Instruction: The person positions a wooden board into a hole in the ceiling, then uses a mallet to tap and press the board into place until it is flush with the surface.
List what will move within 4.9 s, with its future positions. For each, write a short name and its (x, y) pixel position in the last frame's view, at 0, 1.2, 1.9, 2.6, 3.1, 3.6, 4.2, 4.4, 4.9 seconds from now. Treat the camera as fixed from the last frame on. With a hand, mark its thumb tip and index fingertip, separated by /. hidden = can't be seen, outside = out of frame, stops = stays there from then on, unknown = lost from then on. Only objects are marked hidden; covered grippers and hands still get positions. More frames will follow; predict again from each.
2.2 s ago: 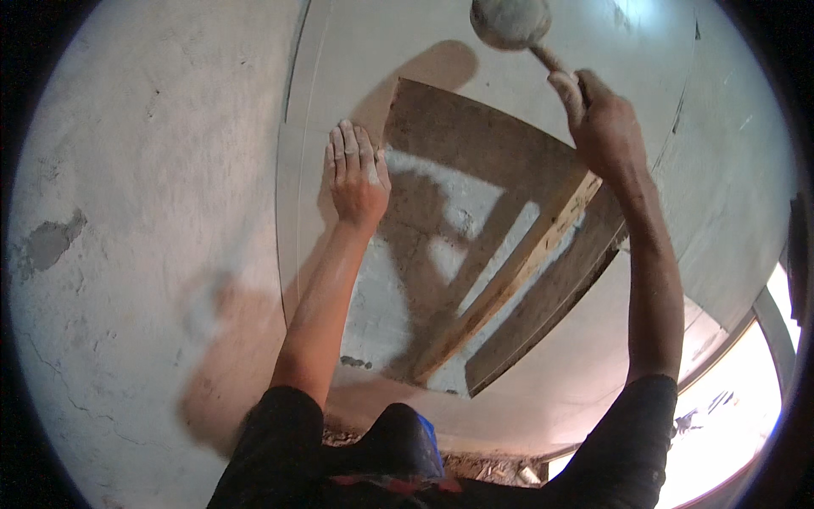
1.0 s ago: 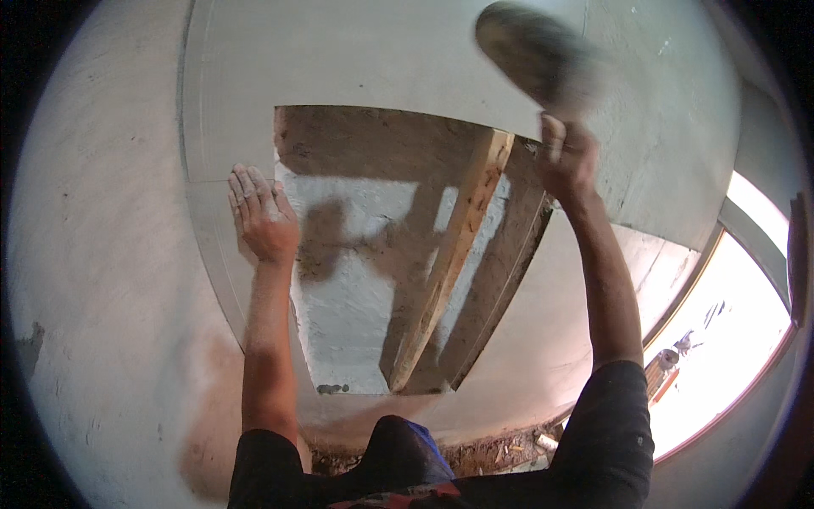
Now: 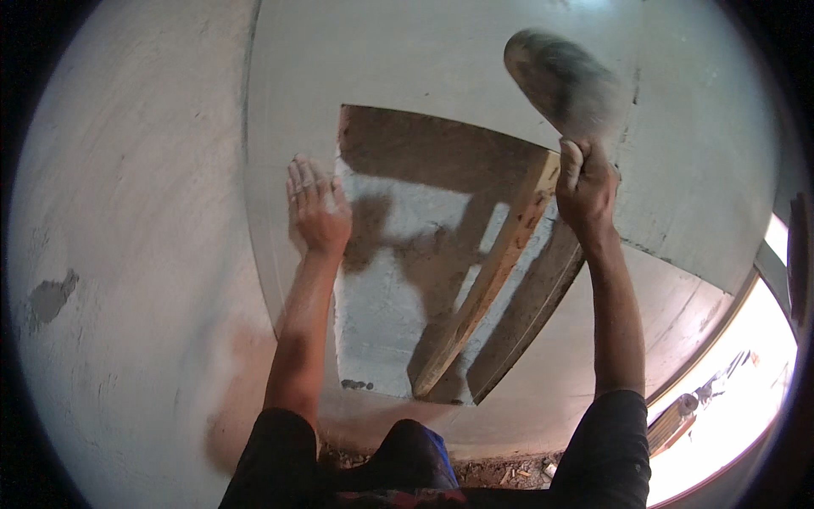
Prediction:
rubber mallet with wooden handle: (572, 112) (546, 230) (610, 245) (621, 213) (649, 218) (636, 200) (629, 201) (644, 214) (647, 208)
left hand: (335, 182)/(313, 161) (370, 142)/(330, 106) (409, 108)/(418, 44) (386, 105)/(410, 44) (385, 102)/(414, 41) (386, 105)/(412, 42) (382, 104)/(405, 43) (387, 104)/(410, 45) (378, 97)/(398, 44)
right hand: (558, 135)/(564, 132) (538, 252)/(527, 259) (606, 256)/(581, 258) (633, 222)/(614, 225) (638, 221)/(621, 222) (634, 214)/(615, 218) (630, 214)/(612, 220) (644, 222)/(625, 226) (644, 215)/(623, 221)

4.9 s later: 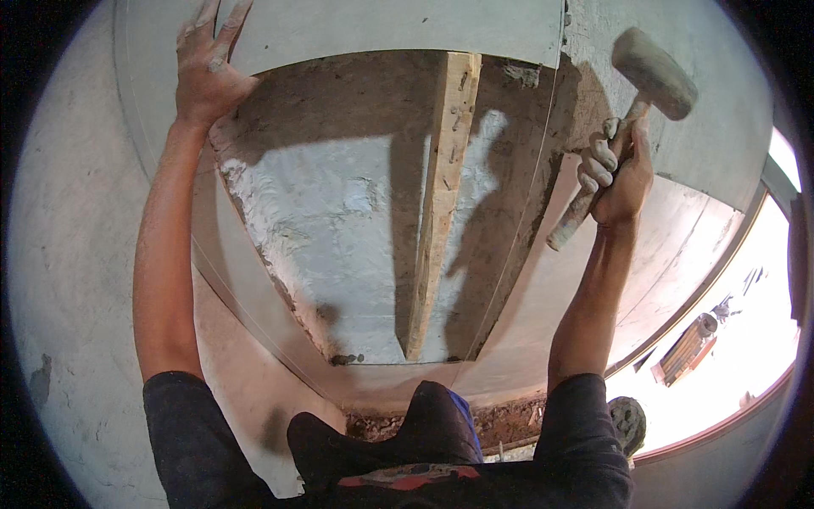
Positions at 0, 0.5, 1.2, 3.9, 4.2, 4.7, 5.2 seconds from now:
rubber mallet with wooden handle: (635, 112) (596, 122) (550, 181) (578, 470) (578, 470) hidden hidden
long wooden board: (439, 204) (439, 204) (439, 204) (439, 204) (439, 204) (443, 204) (483, 216)
left hand: (244, 66)/(242, 3) (248, 69)/(238, 6) (268, 70)/outside unknown
right hand: (631, 117)/(603, 129) (599, 137)/(568, 156) (518, 207)/(510, 205) (483, 494)/(496, 484) (483, 419)/(491, 415) (414, 158)/(443, 133) (471, 167)/(488, 151)

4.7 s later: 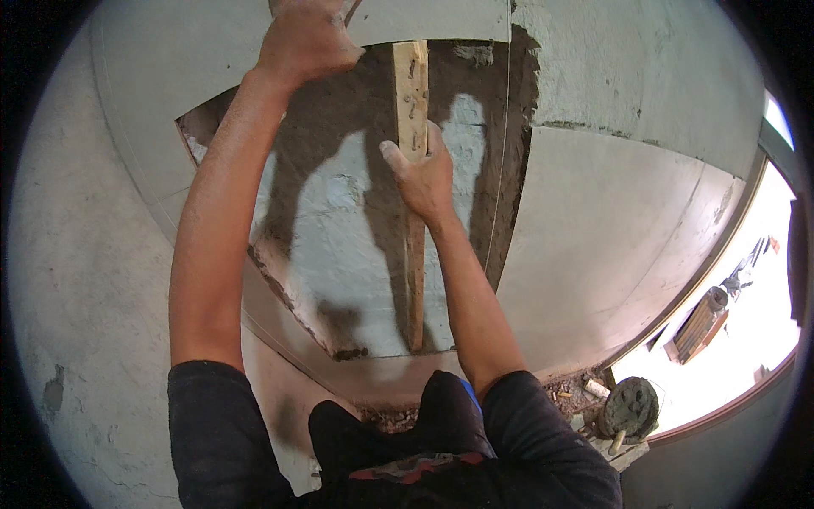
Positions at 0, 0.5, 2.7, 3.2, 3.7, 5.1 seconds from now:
long wooden board: (413, 191) (456, 199) (451, 226) (473, 227) (473, 202) (479, 200)
right hand: (382, 149)/(413, 123) (441, 153)/(460, 135) (460, 137)/(470, 116) (496, 154)/(505, 142) (479, 155)/(489, 144) (476, 151)/(492, 137)

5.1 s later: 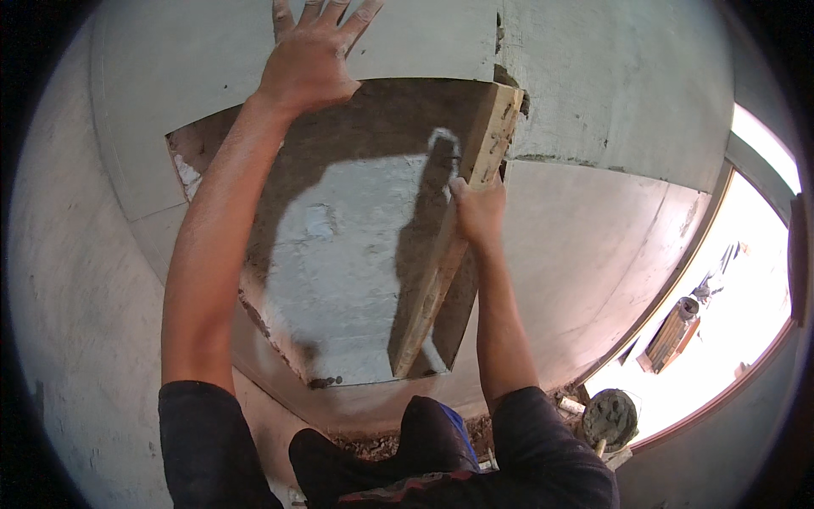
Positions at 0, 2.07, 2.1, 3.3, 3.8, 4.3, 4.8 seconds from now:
long wooden board: (455, 229) (441, 229) (443, 229) (428, 226) (428, 226) (425, 223) (442, 231)
right hand: (451, 183)/(465, 169) (433, 185)/(441, 177) (433, 184)/(442, 175) (464, 124)/(442, 121) (463, 112)/(440, 108) (439, 136)/(450, 129) (500, 430)/(508, 430)

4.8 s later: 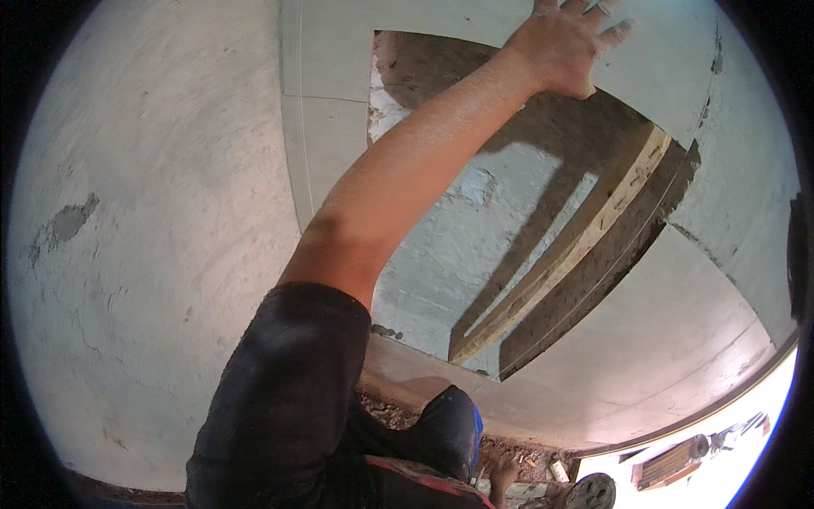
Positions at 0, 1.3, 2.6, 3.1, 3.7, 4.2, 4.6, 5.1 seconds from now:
rubber mallet with wooden handle: hidden (504, 447) outside outside outside outside outside outside
left hand: (583, 66)/(620, 17) (379, 121)/(351, 87) (380, 124)/(363, 93) (383, 122)/(363, 92) (384, 118)/(358, 86) (382, 110)/(358, 79) stops
right hand: (504, 456)/(509, 459) (497, 453)/(503, 453) outside outside (392, 10)/(428, 6) (374, 9)/(404, 2) (363, 12)/outside (365, 14)/(395, 6)

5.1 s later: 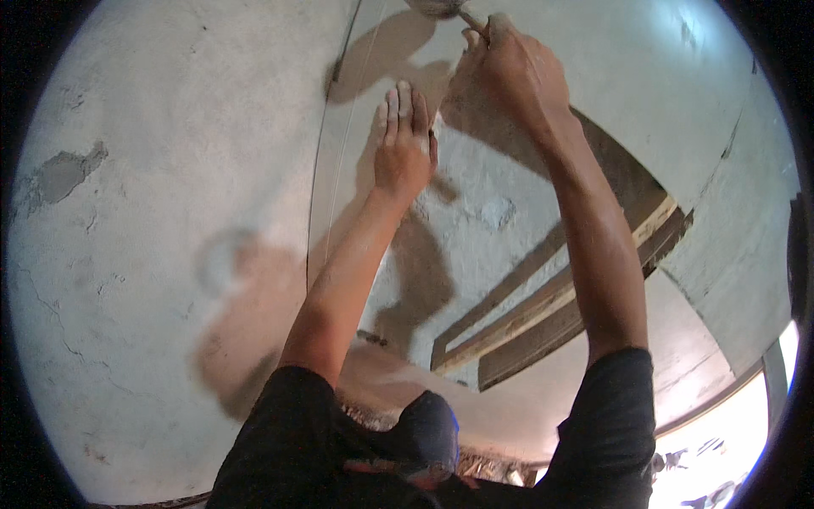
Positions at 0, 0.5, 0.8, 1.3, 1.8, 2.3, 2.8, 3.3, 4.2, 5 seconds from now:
rubber mallet with wooden handle: (460, 13) (470, 10) (458, 23) (417, 7) (454, 19) (501, 164) (491, 149) (493, 152) (716, 243) (746, 121)
left hand: (430, 123)/(417, 85) (431, 129)/(415, 89) (431, 129)/(415, 91) (431, 132)/(415, 90) (435, 130)/(420, 88) (425, 139)/(413, 91) (426, 139)/(414, 90) (427, 144)/(413, 94) (569, 110)/(594, 45) (585, 122)/(597, 39)
right hand: (467, 31)/(492, 34) (469, 29)/(493, 32) (462, 39)/(488, 39) (435, 36)/(465, 36) (458, 43)/(482, 46) (509, 157)/(481, 170) (480, 139)/(458, 150) (493, 153)/(465, 164) (728, 243)/(711, 238) unknown

